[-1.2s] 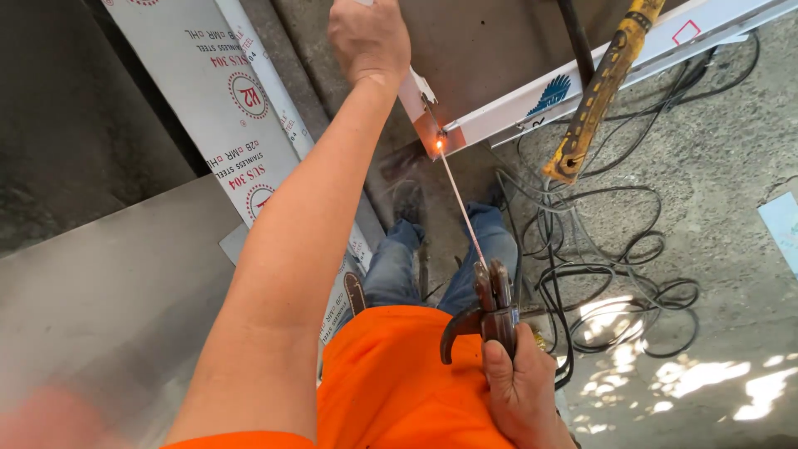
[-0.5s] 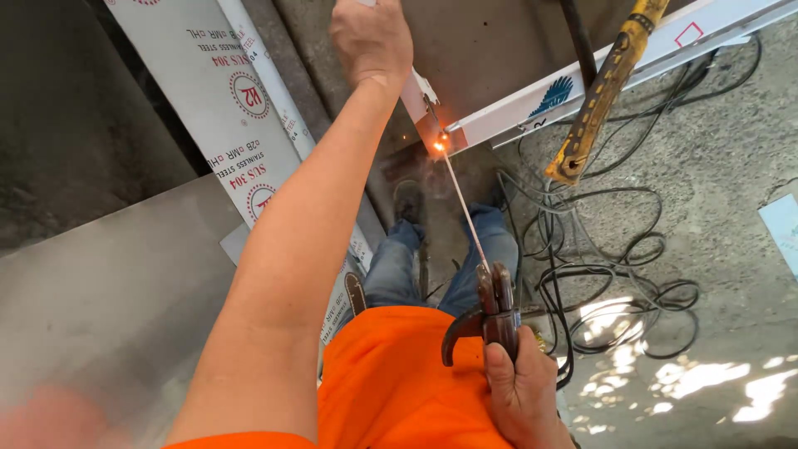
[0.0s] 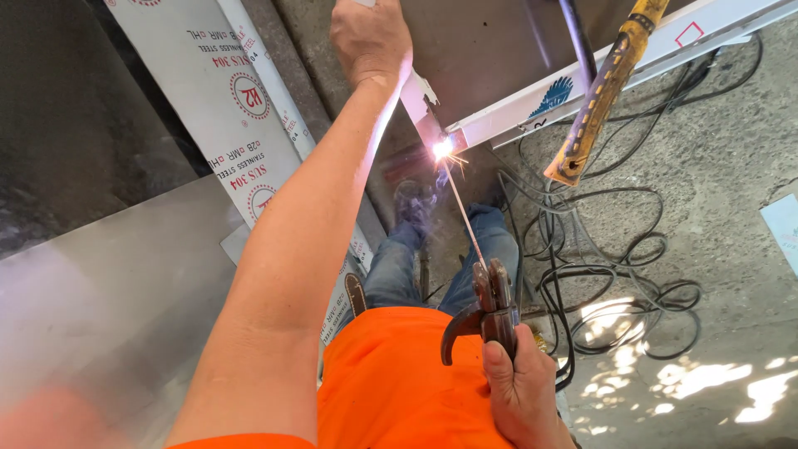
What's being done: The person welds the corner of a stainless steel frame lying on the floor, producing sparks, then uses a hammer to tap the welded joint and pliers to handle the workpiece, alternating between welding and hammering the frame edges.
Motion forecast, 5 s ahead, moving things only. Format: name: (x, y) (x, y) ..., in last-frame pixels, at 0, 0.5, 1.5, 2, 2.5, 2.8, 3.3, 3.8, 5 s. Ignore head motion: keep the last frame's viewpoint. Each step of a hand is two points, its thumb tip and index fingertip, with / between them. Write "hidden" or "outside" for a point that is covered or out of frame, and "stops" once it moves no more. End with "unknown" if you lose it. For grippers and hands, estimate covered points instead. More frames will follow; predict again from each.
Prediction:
right hand: (492, 343)/(495, 343) (494, 344)/(495, 340) (493, 345)/(494, 341) (495, 344)/(495, 338) (495, 344)/(497, 335) stops

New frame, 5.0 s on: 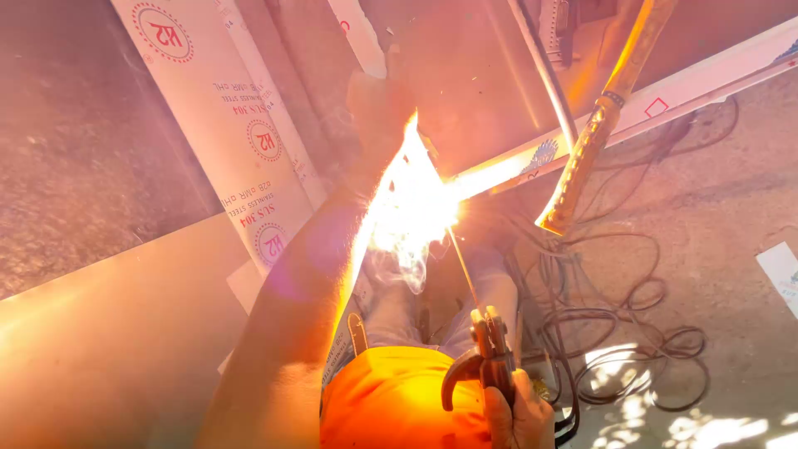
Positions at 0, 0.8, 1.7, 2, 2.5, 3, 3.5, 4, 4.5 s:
welding electrode holder with rod: (494, 367) (491, 364) (773, 293) outside outside outside stops
left hand: (395, 44)/(391, 76) (388, 75)/(390, 85) (396, 43)/(382, 68) (393, 43)/(378, 76) (403, 42)/(388, 71) (405, 49)/(384, 78) (382, 66)/(386, 101) (372, 261)/(357, 262) (491, 334)/(475, 314)
right hand: (494, 387)/(492, 374) (489, 387)/(490, 382) (716, 307)/(702, 298) outside (765, 76)/(786, 68) (605, 260)/(585, 266) (507, 385)/(497, 382) (543, 416)/(528, 414) (540, 404)/(527, 400)

